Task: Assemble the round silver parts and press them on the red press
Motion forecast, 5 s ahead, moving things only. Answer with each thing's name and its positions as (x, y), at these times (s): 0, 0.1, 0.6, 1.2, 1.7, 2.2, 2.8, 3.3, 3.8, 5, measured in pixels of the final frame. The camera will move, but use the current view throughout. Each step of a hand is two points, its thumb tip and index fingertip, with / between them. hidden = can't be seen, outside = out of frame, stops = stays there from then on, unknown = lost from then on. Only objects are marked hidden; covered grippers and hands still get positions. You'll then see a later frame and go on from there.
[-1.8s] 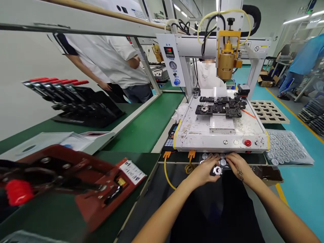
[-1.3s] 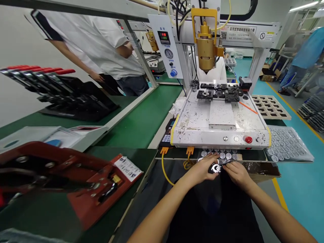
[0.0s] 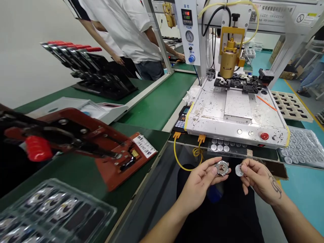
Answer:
silver watch case: (222, 168) (221, 168) (220, 170) (218, 169) (219, 168) (214, 166) (197, 155) (168, 124) (142, 113) (112, 101)
silver watch case: hidden hidden hidden hidden hidden hidden hidden hidden (129, 118) outside
round silver case back: (239, 170) (238, 171) (234, 170) (221, 170) (220, 169) (210, 162) (198, 154) (169, 123) (144, 112) hidden
red-handled press lever: (38, 148) (38, 148) (38, 148) (38, 148) (38, 148) (38, 148) (38, 148) (99, 109) (63, 158) (63, 158)
left hand: (139, 170)/(143, 162) (138, 171)/(143, 163) (138, 173)/(143, 164) (142, 178)/(146, 167) (144, 179)/(147, 167) (140, 180)/(141, 160) (129, 175)/(126, 173) outside outside unknown
right hand: (161, 169)/(163, 175) (160, 169)/(163, 177) (157, 169)/(160, 178) (147, 173)/(152, 180) (147, 173)/(152, 179) (143, 176)/(140, 172) (130, 182)/(122, 168) (108, 162)/(102, 151) (66, 167)/(65, 156) (39, 155)/(51, 155)

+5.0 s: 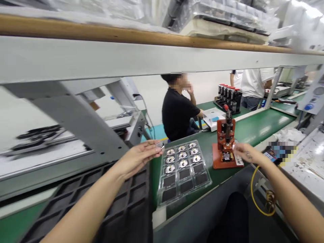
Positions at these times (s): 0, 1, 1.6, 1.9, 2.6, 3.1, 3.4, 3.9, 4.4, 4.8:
silver watch case: (234, 146) (195, 147) (195, 147) hidden hidden hidden hidden hidden hidden hidden
silver watch case: (196, 159) (196, 159) (203, 160) outside hidden hidden hidden hidden hidden hidden
silver watch case: (160, 146) (146, 138) (127, 161) (127, 161) hidden hidden hidden hidden hidden hidden
left hand: (84, 151)/(83, 145) (69, 158)/(70, 158) (117, 162)/(117, 159) (155, 169)/(161, 174) (260, 180)/(278, 169) (260, 165)/(258, 158) (275, 156)/(275, 149) (249, 147)/(246, 138) (242, 201)/(247, 189) (230, 240)/(245, 238)
right hand: (152, 150)/(155, 154) (177, 162)/(169, 151) (213, 207)/(205, 196) (205, 205)/(196, 194) (300, 225)/(301, 212) outside (292, 174)/(298, 170) (253, 157)/(257, 159) outside outside/(255, 239)

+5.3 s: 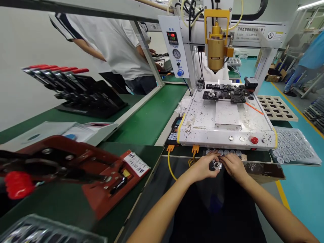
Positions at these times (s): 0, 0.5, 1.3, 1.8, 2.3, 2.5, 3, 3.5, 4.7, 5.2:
silver watch case: (217, 165) (225, 168) (205, 171) (203, 171) (202, 171) (201, 171) (201, 171) (201, 169) (189, 161) (180, 159)
round silver case back: hidden (245, 169) (221, 171) (215, 172) (206, 172) (203, 172) (201, 172) (201, 169) (189, 161) (180, 159)
left hand: (137, 175)/(140, 166) (143, 174)/(142, 164) (132, 181)/(136, 173) (131, 182)/(136, 174) (132, 186)/(137, 176) (133, 187)/(137, 175) (135, 187)/(139, 176) (140, 191)/(141, 178) (125, 189)/(126, 190) (114, 193)/(118, 193)
right hand: (142, 164)/(139, 164) (158, 166)/(157, 166) (152, 178)/(156, 185) (147, 180)/(152, 187) (142, 183)/(148, 188) (139, 184)/(145, 189) (139, 185)/(145, 190) (139, 184)/(145, 190) (128, 193)/(122, 169) (121, 194)/(108, 187)

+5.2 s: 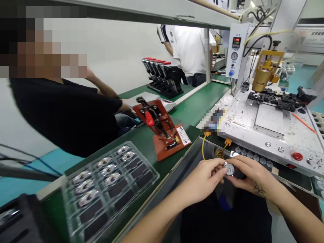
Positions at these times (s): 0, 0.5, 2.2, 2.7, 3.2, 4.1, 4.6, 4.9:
silver watch case: hidden hidden (77, 130) (66, 131) (72, 145) hidden hidden hidden
silver watch case: (229, 169) (209, 133) (139, 115) (139, 115) (139, 115) hidden hidden hidden
silver watch case: (112, 179) (112, 179) (112, 179) (112, 179) (112, 179) (214, 148) (309, 173) outside
round silver case back: (229, 169) (211, 134) hidden hidden hidden hidden hidden hidden
red-handled press lever: (150, 119) (166, 104) (128, 73) (87, 96) (144, 135) stops
left hand: (149, 172)/(151, 174) (81, 105)/(73, 124) outside outside outside/(7, 188) (117, 157)/(120, 159) (163, 150)/(170, 151) (172, 117)/(174, 106)
right hand: (151, 177)/(145, 164) (143, 152)/(141, 144) (81, 99)/(85, 109) (69, 138)/(57, 132) unknown

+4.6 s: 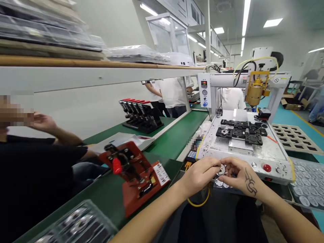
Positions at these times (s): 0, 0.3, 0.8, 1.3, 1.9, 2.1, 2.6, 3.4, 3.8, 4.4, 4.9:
silver watch case: (225, 132) (225, 132) (243, 129) (212, 124) (210, 174) (212, 182) (224, 190) (217, 197) (210, 195) stops
silver watch case: (221, 169) (261, 156) (271, 140) (231, 131) (178, 127) stops
round silver case back: hidden hidden hidden hidden hidden hidden hidden (236, 197) (225, 196) (222, 197) (219, 197)
left hand: (138, 175)/(144, 175) (144, 140)/(145, 130) (145, 135)/(145, 130) (131, 135)/(130, 128) (132, 170)/(133, 160) (135, 182)/(136, 173) (144, 196)/(146, 188) (147, 204)/(143, 191) (141, 197)/(145, 192) (139, 200)/(145, 193) (139, 201)/(145, 194)
right hand: (139, 180)/(139, 168) (162, 159)/(166, 152) (161, 140)/(164, 137) (142, 136)/(146, 135) (202, 167)/(208, 170) (192, 175)/(197, 177) (149, 188)/(146, 186) (155, 194)/(159, 199) (157, 197)/(160, 206) (159, 200)/(164, 212) (158, 201)/(163, 212)

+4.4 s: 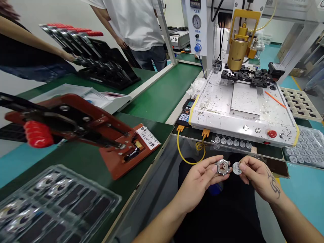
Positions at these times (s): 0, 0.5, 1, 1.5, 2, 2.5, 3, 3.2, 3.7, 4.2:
silver watch case: (222, 167) (222, 167) (222, 167) (222, 165) (218, 161) (210, 148) (186, 122) (181, 109) (161, 100) (147, 100)
round silver case back: (237, 168) (235, 168) (222, 169) (220, 167) (216, 159) (212, 151) (189, 127) (185, 112) (160, 101) (146, 100)
red-handled press lever: (38, 134) (38, 134) (38, 134) (38, 134) (38, 134) (38, 134) (38, 134) (132, 88) (123, 36) (123, 36)
left hand: (140, 168)/(144, 160) (139, 169)/(144, 161) (143, 171)/(148, 162) (145, 172)/(149, 163) (138, 173)/(139, 154) (132, 169)/(132, 169) (39, 158)/(50, 154) outside outside (56, 158)/(53, 155)
right hand: (159, 166)/(161, 175) (158, 167)/(161, 175) (149, 170)/(153, 176) (148, 170)/(152, 176) (142, 171)/(140, 169) (132, 169)/(134, 166) (121, 166)/(112, 154) (112, 155)/(108, 141) (78, 149)/(78, 140) (63, 150)/(62, 144)

